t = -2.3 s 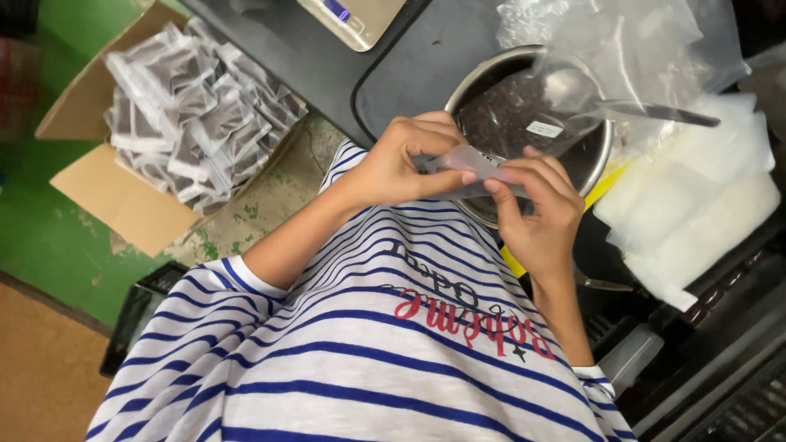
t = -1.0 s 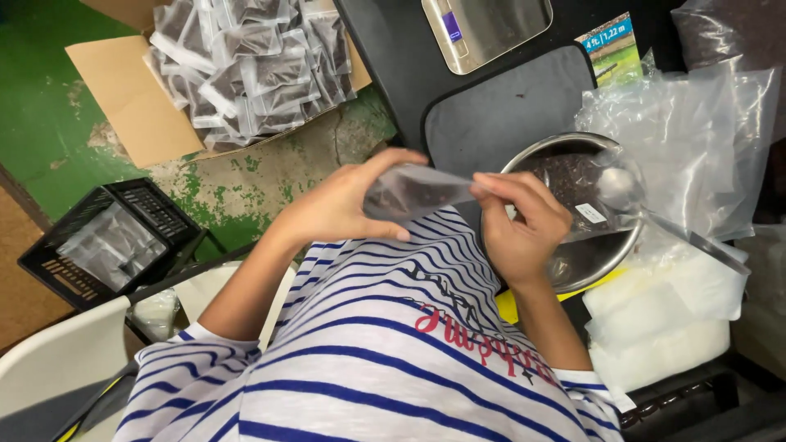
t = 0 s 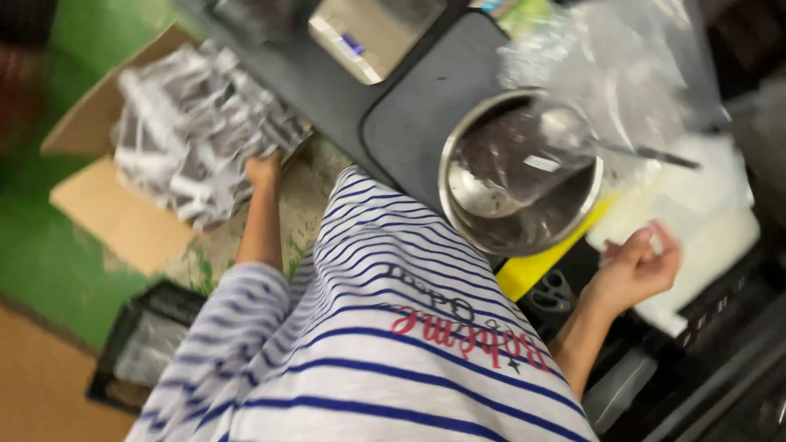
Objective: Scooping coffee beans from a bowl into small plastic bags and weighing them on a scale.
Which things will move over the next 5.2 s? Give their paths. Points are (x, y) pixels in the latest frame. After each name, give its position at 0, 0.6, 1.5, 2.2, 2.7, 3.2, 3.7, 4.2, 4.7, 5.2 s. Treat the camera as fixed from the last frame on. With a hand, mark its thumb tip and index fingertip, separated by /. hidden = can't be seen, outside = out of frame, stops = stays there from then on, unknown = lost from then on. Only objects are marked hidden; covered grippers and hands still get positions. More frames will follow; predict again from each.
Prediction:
small frosted zip pouch: hidden (668, 229) (520, 191) (515, 157) (473, 156) (568, 172) (578, 172) (559, 189) (549, 196) (538, 160)
left hand: (280, 151)/(266, 158) (335, 119)/(339, 137) (532, 245)/(526, 239) (505, 192)/(484, 196) (522, 218)/(518, 224) (532, 132)/(523, 91) (537, 129)/(537, 103) (509, 138)/(507, 139) (489, 154)/(495, 141) (552, 176)/(576, 135)
right hand: (642, 229)/(650, 230) (637, 235)/(652, 238) (489, 255)/(519, 238) (544, 208)/(541, 225) (524, 215)/(526, 198) (551, 235)/(612, 203) (554, 237)/(614, 209) (548, 245)/(597, 221) (552, 254)/(586, 224) (674, 186)/(751, 192)

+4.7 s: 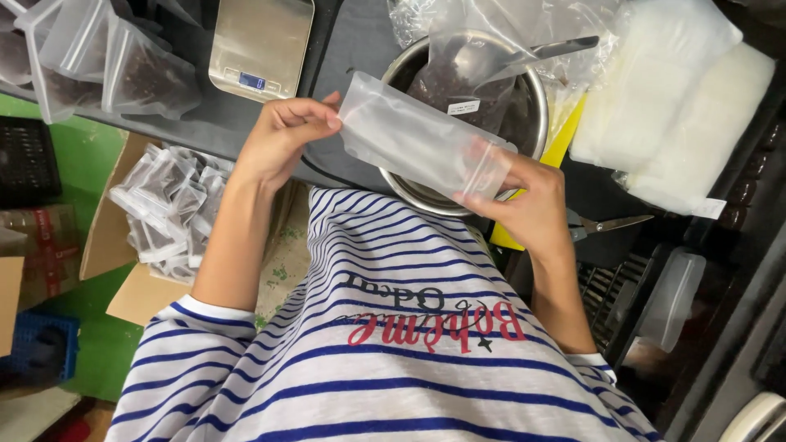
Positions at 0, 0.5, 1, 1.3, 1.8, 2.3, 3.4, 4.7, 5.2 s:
small frosted zip pouch: (424, 140) (394, 111) (412, 107) (400, 151) (387, 168) (400, 149) (408, 102) (428, 92) (442, 133)
metal spoon: (522, 55) (522, 55) (558, 102) (525, 137) (507, 116) (520, 92) (586, 76) (607, 38) (527, 109)
large clear bag of beans: (467, 81) (467, 81) (500, 83) (492, 98) (463, 104) (453, 101) (501, 88) (502, 80) (496, 84)
left hand: (345, 128)/(343, 114) (413, 120)/(419, 68) (434, 118)/(441, 85) (413, 175)/(427, 125) (391, 164)/(409, 119) (375, 116)/(409, 116) (431, 127)/(415, 47) (453, 117)/(421, 52) (464, 143)/(434, 96)
right hand: (458, 193)/(475, 150) (551, 67)/(623, 34) (562, 75)/(554, 68) (546, 142)/(547, 141) (525, 127)/(526, 129) (536, 77)/(564, 107) (622, 72)/(638, 88) (731, 53)/(708, 66) (545, 96)/(563, 117)

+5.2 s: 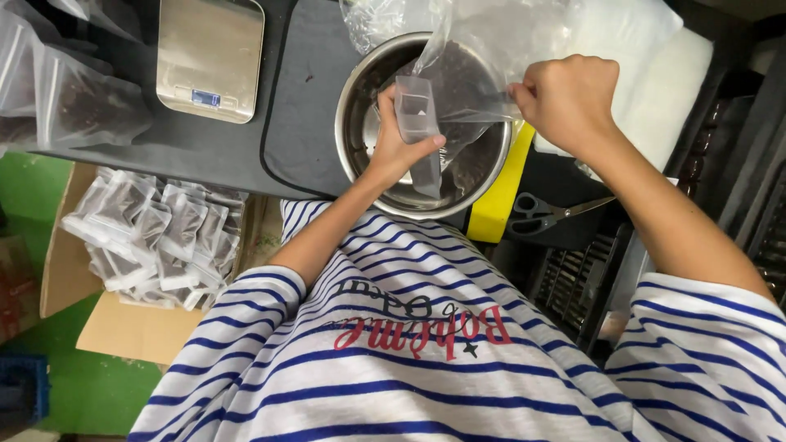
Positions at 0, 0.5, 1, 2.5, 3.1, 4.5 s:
small frosted zip pouch: (419, 129) (420, 115) (437, 75) (429, 119) (438, 70) (347, 56)
metal spoon: (501, 98) (523, 86) (573, 53) (506, 81) (568, 62) (639, 22)
large clear bag of beans: (473, 80) (475, 76) (491, 87) (474, 75) (492, 85) (458, 90)
left hand: (442, 138)/(407, 91) (447, 140)/(412, 67) (446, 110)/(419, 33) (454, 140)/(417, 79) (455, 115)/(422, 30) (389, 89)/(330, 9)
right hand: (518, 83)/(537, 104) (547, 78)/(563, 89) (610, 48)/(630, 61) (513, 70)/(521, 87) (599, 57)/(618, 70) (665, 33)/(682, 50)

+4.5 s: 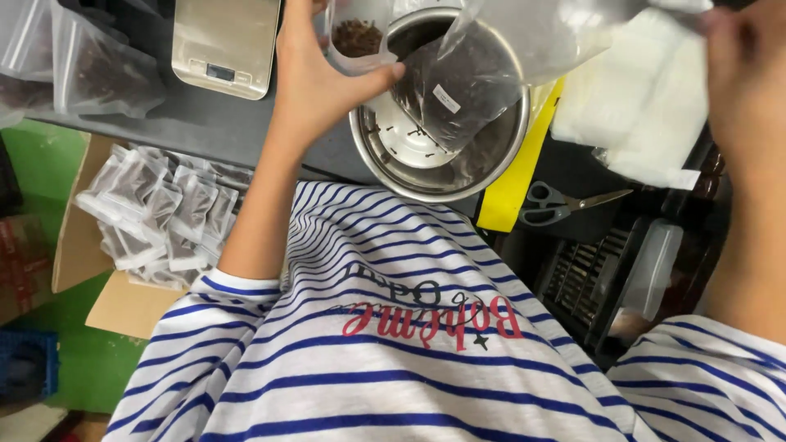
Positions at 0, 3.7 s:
metal spoon: (657, 10) (554, 40)
right hand: (684, 21)/(701, 38) (605, 13)/(584, 15)

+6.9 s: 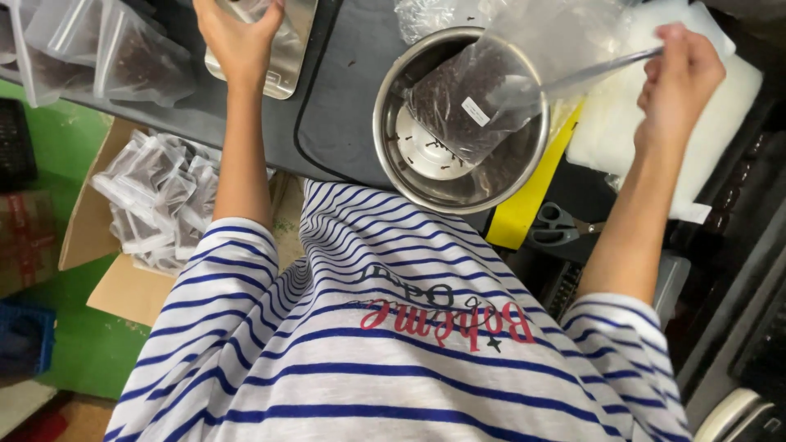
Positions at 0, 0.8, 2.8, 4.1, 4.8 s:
small frosted zip pouch: (249, 10) (401, 19) hidden (406, 149) (409, 173)
metal spoon: (571, 80) (638, 74) (577, 85) stops
left hand: outside (427, 47)/outside unknown
right hand: (678, 25)/(657, 35) (772, 98)/(736, 107) (645, 171)/(719, 180) (405, 176)/(418, 132) (439, 168)/(447, 174)

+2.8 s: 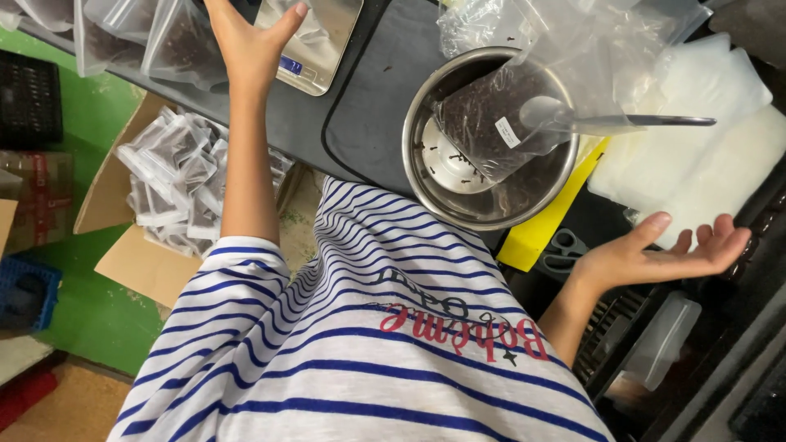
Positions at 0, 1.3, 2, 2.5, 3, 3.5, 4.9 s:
small frosted zip pouch: hidden (435, 166) (436, 190) (391, 3) hidden hidden hidden
small frosted zip pouch: hidden hidden hidden hidden hidden (680, 148) (422, 108)
right hand: (669, 216)/(743, 236) (430, 192)/(449, 150) (465, 188)/(472, 195) (642, 181)/(631, 181) (639, 170)/(640, 173) (670, 169)/(670, 171) (472, 162)/(475, 183)

